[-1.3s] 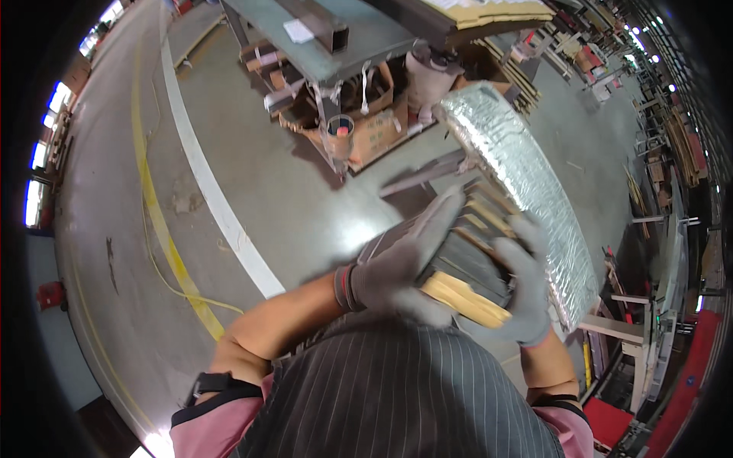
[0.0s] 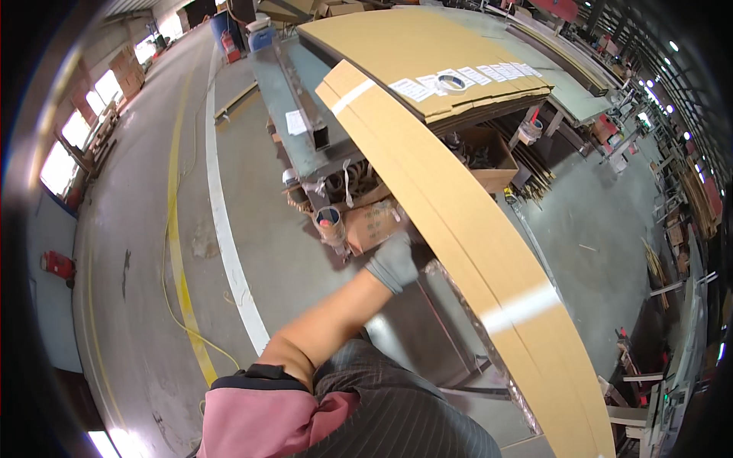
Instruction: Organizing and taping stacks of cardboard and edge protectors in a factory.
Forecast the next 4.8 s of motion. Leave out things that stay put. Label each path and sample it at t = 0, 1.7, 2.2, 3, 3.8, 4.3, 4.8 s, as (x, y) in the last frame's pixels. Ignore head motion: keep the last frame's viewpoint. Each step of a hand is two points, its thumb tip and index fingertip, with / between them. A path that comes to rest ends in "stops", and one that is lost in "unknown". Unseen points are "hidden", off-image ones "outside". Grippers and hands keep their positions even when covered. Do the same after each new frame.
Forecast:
roll of clear tape: (451, 81) (418, 78) (472, 125) hidden (481, 128) (500, 143) (503, 129)
bundle of long tan and black strips: (481, 252) (356, 85) stops
bundle of long tan and black strips: (357, 55) (381, 63) (417, 86) (413, 116) (413, 116) (433, 126) (448, 153)
left hand: (419, 233)/(434, 217) (409, 93)/(407, 93) (462, 129)/(456, 131) (438, 188)/(442, 187) (464, 135)/(465, 125) (454, 170)/(448, 166) (409, 184)/(407, 184)
right hand: (587, 419)/(598, 413) (417, 138)/(418, 128) (523, 161)/(514, 164) (467, 137)/(462, 130) (484, 115)/(481, 113) (496, 129)/(497, 139) (507, 138)/(507, 137)

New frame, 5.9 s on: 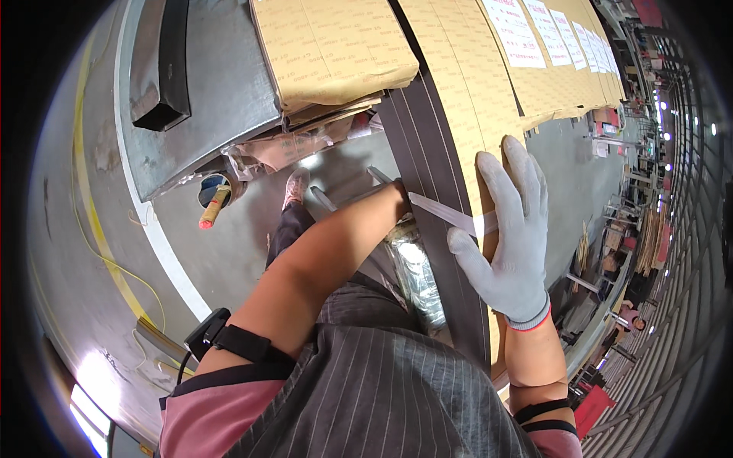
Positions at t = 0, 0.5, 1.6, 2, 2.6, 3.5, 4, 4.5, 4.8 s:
roll of clear tape: (417, 221) (462, 249) (536, 320) (569, 256) (519, 172) (556, 231) (593, 160) (559, 28) (559, 28)
bundle of long tan and black strips: (321, 29) (321, 29) (321, 29) (321, 29) (321, 29) (321, 29) outside hidden hidden
bundle of long tan and black strips: (452, 160) (469, 104) (450, 222) (488, 316) (484, 301) (484, 301) (484, 301) (488, 320) (430, 377)
left hand: (471, 186)/(481, 173) (466, 255)/(453, 244) (444, 361)/(439, 356) (468, 330)/(429, 319) (367, 226)/(363, 219) (526, 241)/(516, 209) (416, 141)/(399, 71) (488, 291)/(525, 292) (377, 432)/(425, 424)
right hand: (458, 225)/(487, 158) (475, 238)/(498, 200) (536, 304)/(536, 311) (574, 298)/(573, 282) (531, 186)/(523, 174) (585, 234)/(577, 224) (589, 159)/(589, 162) (463, 417)/(449, 388) (491, 444)/(498, 426)

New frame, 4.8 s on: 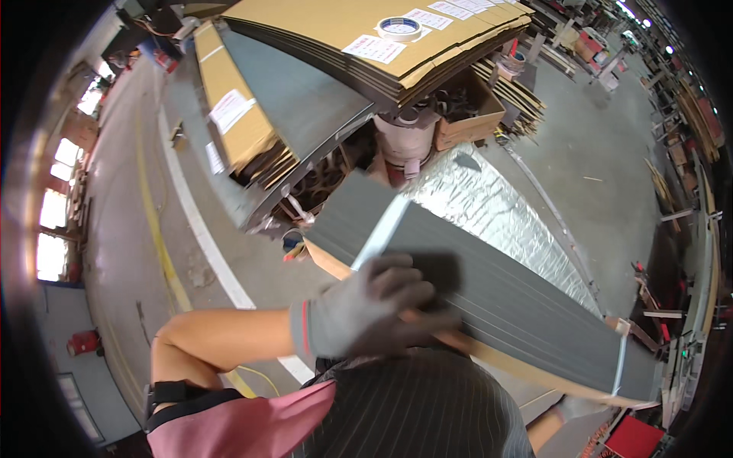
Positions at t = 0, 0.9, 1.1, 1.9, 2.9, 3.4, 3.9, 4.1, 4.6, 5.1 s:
roll of clear tape: (399, 29) (399, 29) (399, 29) (399, 29) (399, 29) (399, 29) (380, 75) (377, 75) (489, 124) (521, 83)
bundle of long tan and black strips: (487, 303) (447, 356) (427, 342) (511, 298) (287, 70) (280, 57) stops
bundle of long tan and black strips: (315, 32) (315, 32) (315, 32) (315, 32) (315, 32) (315, 32) (322, 30) (323, 33) (383, 48) (386, 68)
foil-wrapped padded stand: (504, 229) (504, 229) (504, 229) (504, 229) (506, 237) (513, 208) (543, 225) stops
left hand: (417, 339)/(453, 304) (399, 397)/(413, 295) (404, 360)/(411, 274) (513, 351)/(530, 334) (381, 129)/(325, 98) (359, 37)/(339, 20) (380, 63)/(382, 62) (383, 60)/(379, 65) (472, 102)/(466, 105) (411, 170)/(405, 175)
right hand: (614, 382)/(614, 358) (410, 400)/(452, 347) (406, 391)/(449, 326) unknown

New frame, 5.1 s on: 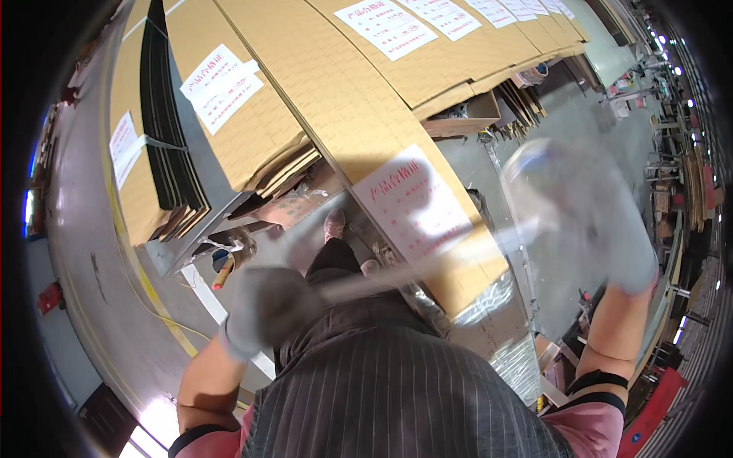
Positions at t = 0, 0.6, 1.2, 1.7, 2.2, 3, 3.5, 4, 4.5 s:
roll of clear tape: (544, 189) (526, 199) (503, 210) (526, 237) (493, 151) (520, 198) (514, 168) (540, 232) (495, 172)
bundle of long tan and black strips: (338, 97) (348, 105) (343, 88) (380, 151) (406, 178) (406, 178) (406, 178) (437, 237) (439, 243)
left hand: (329, 303)/(322, 301) (369, 230)/(376, 216) (453, 236)/(462, 195) (408, 295)/(389, 279) (341, 249)/(339, 239) (460, 223)/(451, 195) (351, 255)/(347, 225) (431, 337)/(406, 324) (340, 281)/(327, 277)
right hand: (531, 200)/(522, 183) (410, 244)/(402, 177) (526, 214)/(537, 204) (523, 201)/(520, 220) (502, 169)/(493, 155) (499, 176)/(482, 174) (480, 175)/(513, 167) (538, 240)/(527, 248) (490, 205)/(491, 178)

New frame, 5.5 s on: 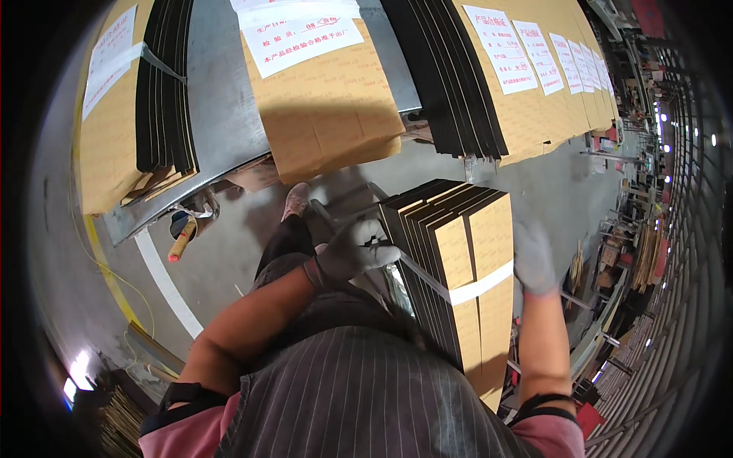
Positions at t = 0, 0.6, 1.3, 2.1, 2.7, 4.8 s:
roll of clear tape: hidden (364, 307) (503, 242) (552, 71) stops
bundle of long tan and black strips: (300, 34) (300, 34) outside outside stops
bundle of long tan and black strips: (464, 286) (458, 306) (501, 313) (443, 446) (362, 454) hidden
left hand: (395, 254)/(396, 247) (360, 351)/(360, 315) (499, 249)/(499, 218) (363, 452)/(440, 430) outside/(357, 445) (58, 177)/(80, 94)
right hand: (496, 224)/(479, 191) (443, 283)/(481, 227) (506, 239)/(518, 238) (456, 447)/(471, 424) (319, 425)/(353, 405) (123, 141)/(136, 116)

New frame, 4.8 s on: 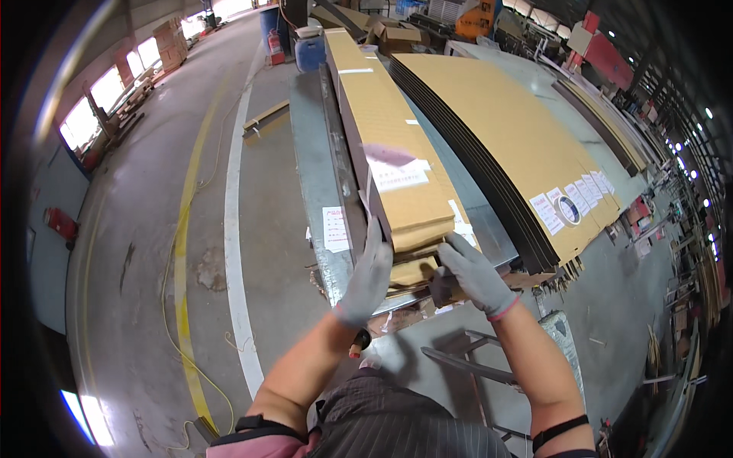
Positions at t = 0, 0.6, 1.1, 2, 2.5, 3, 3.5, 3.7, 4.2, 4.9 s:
roll of clear tape: (567, 210) (567, 210) (567, 210) (575, 319) (604, 303) (586, 312) (568, 320) (605, 288) (593, 291) (604, 276)
bundle of long tan and black strips: (449, 195) (421, 172) (469, 191) stops
bundle of long tan and black strips: (376, 126) (494, 194) stops
bundle of long tan and black strips: (487, 149) (487, 149) (487, 149) (538, 215) (582, 235) (582, 235) (564, 238) (554, 235) (559, 254) (570, 275)
foil-wrapped padded stand: (561, 355) (546, 375) (575, 350) (587, 368) stops
left hand: (390, 257)/(380, 221) (466, 306)/(448, 285) (561, 209)/(549, 202) (579, 292)/(580, 284) (599, 313)/(592, 306) (524, 323)/(527, 325) (581, 302)/(568, 293) (598, 295)/(590, 285) (571, 317)/(561, 311) (571, 320)/(556, 323)
right hand: (446, 257)/(439, 250) (570, 368)/(569, 361) (583, 317)/(585, 300) (592, 312)/(570, 302) (624, 316)/(618, 313) (570, 293)/(561, 291) (576, 303)/(584, 284) (617, 274)/(613, 279) (598, 280)/(595, 290) (610, 280)/(609, 276)

